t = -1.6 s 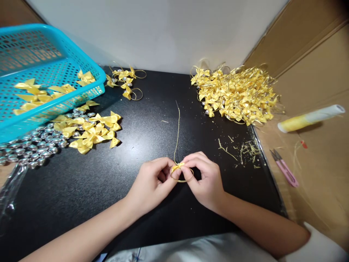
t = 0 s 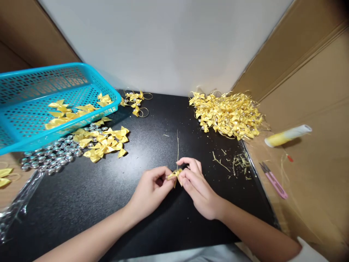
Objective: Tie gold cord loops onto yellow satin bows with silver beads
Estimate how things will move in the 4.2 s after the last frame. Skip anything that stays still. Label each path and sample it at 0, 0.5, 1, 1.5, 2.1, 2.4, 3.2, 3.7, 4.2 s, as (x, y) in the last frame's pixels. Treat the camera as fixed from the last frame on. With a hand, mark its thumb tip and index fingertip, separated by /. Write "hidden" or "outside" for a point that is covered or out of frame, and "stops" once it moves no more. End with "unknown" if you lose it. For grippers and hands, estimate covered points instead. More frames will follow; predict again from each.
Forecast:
yellow satin bow with silver bead and thread: (177, 174) (162, 144) (168, 138) (167, 139) (165, 186) (173, 171) (179, 163) (179, 159) (235, 145)
gold cord loop: (174, 182) (158, 150) (161, 138) (154, 139) (145, 178) (159, 166) (167, 163) (169, 165) (166, 176)
left hand: (176, 177)/(170, 188) (164, 147)/(159, 156) (167, 141)/(164, 143) (166, 143)/(160, 145) (159, 177)/(158, 179) (172, 172)/(167, 173) (180, 166)/(170, 169) (179, 160)/(174, 169) (172, 154)/(167, 160)
right hand: (183, 179)/(182, 189) (186, 190)/(194, 194) (244, 155)/(228, 159) (242, 164)/(236, 161) (195, 149)/(190, 149) (202, 141)/(197, 141) (233, 123)/(228, 128) (277, 130)/(273, 149) (216, 147)/(212, 158)

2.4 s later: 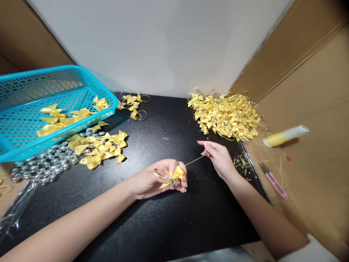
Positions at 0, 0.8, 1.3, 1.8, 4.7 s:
yellow satin bow with silver bead and thread: (174, 177) (180, 168) (181, 164) (237, 148) (216, 172)
gold cord loop: hidden (164, 169) (169, 169) (169, 182) outside
left hand: (175, 180)/(169, 180) (181, 171)/(171, 174) (180, 164)/(175, 174) (172, 158)/(168, 165) (174, 217)/(170, 209)
right hand: (203, 144)/(197, 143) (234, 126)/(229, 131) (278, 134)/(275, 152) (218, 151)/(213, 162) (217, 181)/(217, 173)

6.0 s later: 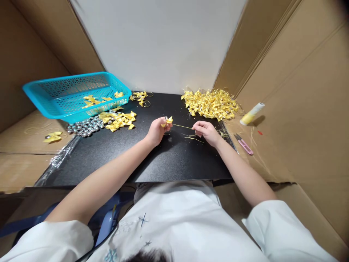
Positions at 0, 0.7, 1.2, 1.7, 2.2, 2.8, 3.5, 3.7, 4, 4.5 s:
yellow satin bow with silver bead and thread: (168, 122) (166, 120) (177, 121) (181, 134) (180, 134) (180, 133) (181, 131) (183, 137) (185, 142) (186, 145)
left hand: (166, 121)/(165, 125) (164, 121)/(164, 124) (177, 125)/(176, 124) (179, 134)/(184, 128) (178, 136)/(183, 132) (181, 135)/(183, 132) (181, 130)/(181, 132) (182, 134)/(182, 136) (185, 140)/(184, 141) (187, 144)/(187, 140)
right hand: (193, 126)/(193, 130) (212, 121)/(211, 123) (211, 120)/(210, 118) (197, 127)/(198, 121) (227, 107)/(228, 108) (219, 110)/(225, 106) (225, 107)/(227, 107) (227, 107)/(227, 107) (225, 107)/(226, 109) (222, 108)/(225, 111)

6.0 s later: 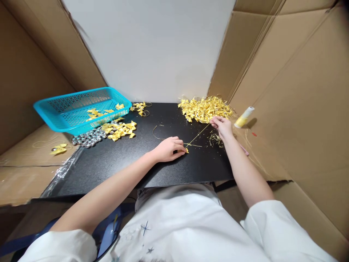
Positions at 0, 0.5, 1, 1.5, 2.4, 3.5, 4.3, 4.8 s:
gold cord loop: (154, 132) (164, 139) (178, 138) (178, 136) (179, 131) (181, 135) stops
left hand: (185, 153)/(187, 154) (160, 139)/(160, 139) (175, 139)/(174, 142) (178, 137)/(177, 136) (177, 133)/(178, 134) (181, 135)/(180, 133) stops

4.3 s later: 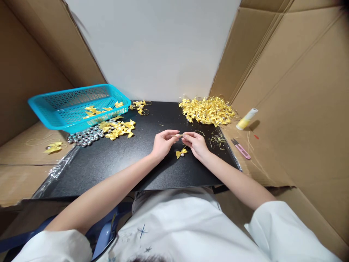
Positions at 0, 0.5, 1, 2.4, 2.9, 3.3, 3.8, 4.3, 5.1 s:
yellow satin bow with silver bead and thread: (182, 153) (182, 153) (182, 153) (182, 153) (182, 153) (182, 153) (182, 152) (182, 153) (187, 143)
gold cord loop: (181, 136) (182, 137) (182, 137) (181, 139) (181, 139) (182, 139) (182, 139) (186, 147) (189, 148)
left hand: (180, 136)/(179, 133) (182, 136)/(180, 133) (183, 137)/(181, 134) (179, 138)/(180, 134) (179, 139)/(181, 140) (179, 139)/(180, 139) (180, 155)/(177, 150) (182, 153)/(181, 154) (189, 148)/(185, 146)
right hand: (182, 135)/(185, 135) (182, 135)/(185, 135) (181, 136)/(184, 135) (184, 137)/(182, 141) (184, 136)/(183, 141) (184, 136)/(184, 141) (185, 137)/(184, 142) (186, 150)/(186, 153) (191, 143)/(189, 147)

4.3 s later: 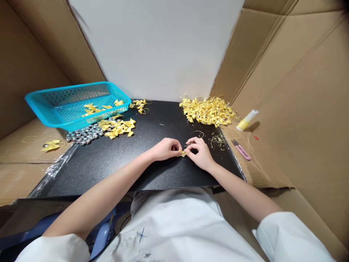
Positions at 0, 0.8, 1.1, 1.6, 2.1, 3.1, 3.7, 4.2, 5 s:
yellow satin bow with silver bead and thread: (183, 153) (188, 143) stops
left hand: (183, 153)/(182, 154) (190, 148)/(186, 146) (190, 147)/(186, 147) (186, 146)/(186, 142) (185, 145)/(185, 147) (190, 149)/(187, 146) (188, 144)/(184, 147) (185, 147)/(183, 150) (182, 145)/(181, 148)
right hand: (187, 150)/(186, 153) (192, 143)/(190, 148) (191, 144)/(189, 148) (192, 143)/(190, 146) (193, 142)/(191, 146) (193, 143)/(191, 147) (192, 142)/(191, 148) (190, 144)/(186, 145) (188, 144)/(186, 143)

